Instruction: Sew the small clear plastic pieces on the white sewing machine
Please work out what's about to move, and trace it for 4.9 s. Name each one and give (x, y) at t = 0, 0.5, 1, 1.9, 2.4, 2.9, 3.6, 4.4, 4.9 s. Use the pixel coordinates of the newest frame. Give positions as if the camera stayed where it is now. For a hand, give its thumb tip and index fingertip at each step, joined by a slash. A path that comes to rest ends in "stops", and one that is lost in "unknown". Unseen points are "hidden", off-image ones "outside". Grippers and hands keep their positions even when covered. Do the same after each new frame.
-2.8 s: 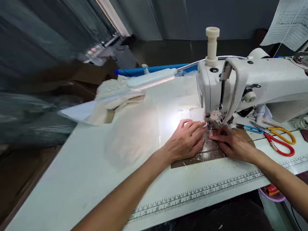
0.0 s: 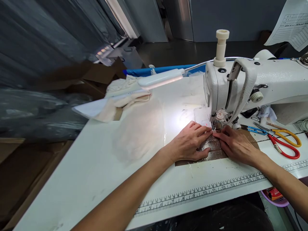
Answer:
small clear plastic piece: (208, 133) (207, 130) (204, 128) (199, 125) (200, 122) (198, 112) (191, 148) (190, 140) (189, 120)
left hand: (209, 147)/(213, 136) (211, 144)/(211, 131) (211, 142)/(209, 129) (206, 135)/(203, 122) (201, 118)/(195, 113) (196, 107)/(198, 106) (194, 136)/(191, 138) (192, 124)/(185, 133) (186, 109)/(191, 110)
right hand: (220, 140)/(211, 136) (220, 137)/(213, 132) (224, 126)/(224, 128) (228, 127)/(227, 131) (226, 131)/(221, 131) (226, 134)/(218, 132) stops

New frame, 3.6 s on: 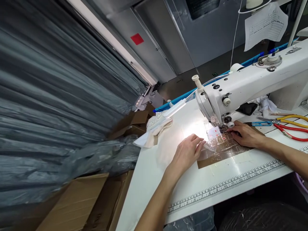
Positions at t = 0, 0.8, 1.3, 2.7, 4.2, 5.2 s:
small clear plastic piece: (205, 150) (203, 144) (201, 130) hidden hidden hidden
small clear plastic piece: hidden hidden hidden hidden (213, 149) (227, 152)
left hand: (204, 140)/(204, 143) (202, 132)/(199, 140) (196, 122)/(200, 122) (188, 150)/(191, 153) (206, 141)/(208, 141) (219, 153)/(217, 150)
right hand: (232, 132)/(225, 132) (230, 132)/(226, 135) (231, 132)/(224, 134) (231, 134)/(224, 134) (231, 139)/(225, 141) (228, 143)/(234, 149)

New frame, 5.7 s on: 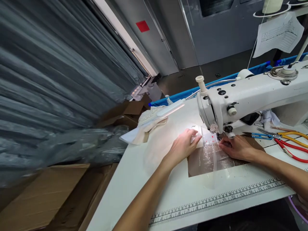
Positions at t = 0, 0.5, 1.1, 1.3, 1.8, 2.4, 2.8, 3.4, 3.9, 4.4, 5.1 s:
small clear plastic piece: (212, 153) (208, 150) (212, 146) (209, 148) (215, 153) (218, 152) (217, 150) (215, 150) stops
left hand: (200, 135)/(198, 138) (202, 125)/(206, 127) (211, 143)/(211, 138) (205, 141)/(207, 137) (215, 150)/(216, 151) (216, 150)/(217, 152) (216, 151)/(217, 153) (212, 145)/(213, 146) (215, 148)/(217, 142) (216, 148)/(218, 138) (215, 147)/(218, 139)
right hand: (220, 144)/(223, 148) (221, 142)/(223, 145) (220, 151)/(221, 147) (221, 148)/(222, 149) (226, 141)/(221, 143) (223, 146)/(218, 144) (227, 147)/(218, 144) (227, 152)/(218, 152) stops

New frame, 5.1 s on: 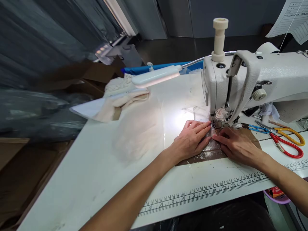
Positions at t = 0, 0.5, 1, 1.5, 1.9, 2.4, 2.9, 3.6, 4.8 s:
small clear plastic piece: (209, 140) (210, 139) (211, 141) (211, 137) (210, 135) (205, 129) (208, 133) stops
left hand: (210, 137)/(213, 128) (211, 137)/(214, 128) (211, 140)/(213, 140) (211, 140)/(213, 138) (212, 138)/(213, 132) (205, 127)/(206, 127) (211, 134)/(213, 134) stops
right hand: (221, 141)/(213, 139) (221, 140)/(212, 138) (222, 140)/(212, 138) (221, 140)/(212, 136) (221, 137)/(212, 132) (227, 131)/(222, 134) (223, 134)/(215, 130) (223, 133)/(214, 129) (223, 138)/(213, 132)

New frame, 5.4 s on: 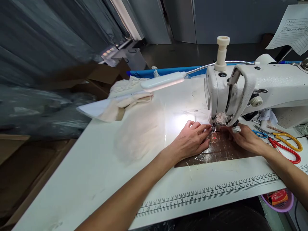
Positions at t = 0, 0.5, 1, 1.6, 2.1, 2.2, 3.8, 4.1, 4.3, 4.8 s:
small clear plastic piece: (205, 130) (204, 129) (203, 128) (202, 124) (194, 114) hidden hidden hidden hidden hidden
small clear plastic piece: hidden hidden hidden hidden hidden hidden hidden (198, 153) (201, 152) (205, 155)
left hand: (210, 138)/(211, 131) (210, 138)/(211, 128) (209, 140)/(207, 129) (196, 115)/(201, 117) (192, 108)/(191, 111) (193, 115)/(189, 120) (166, 146)/(171, 145) (211, 200)/(213, 181) (199, 167)/(203, 153) (198, 155)/(201, 155)
right hand: (226, 128)/(225, 135) (228, 130)/(227, 126) (228, 132)/(226, 131) (227, 134)/(223, 131) (226, 138)/(220, 132) (226, 139)/(220, 133) unknown

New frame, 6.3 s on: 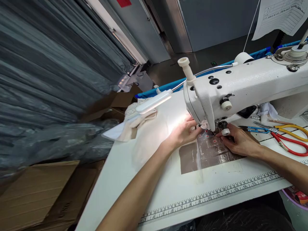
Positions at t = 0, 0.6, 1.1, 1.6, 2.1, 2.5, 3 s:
small clear plastic piece: (207, 148) (208, 155) (206, 158) (199, 147) (206, 147) (209, 149) (211, 151)
left hand: (204, 127)/(205, 129) (206, 141)/(207, 144) (202, 144)/(202, 146) unknown
right hand: (221, 137)/(217, 140) (215, 146)/(211, 142) (210, 154)/(214, 161) (216, 143)/(211, 140) (218, 141)/(210, 139) (222, 151)/(211, 151) (224, 148)/(213, 150)

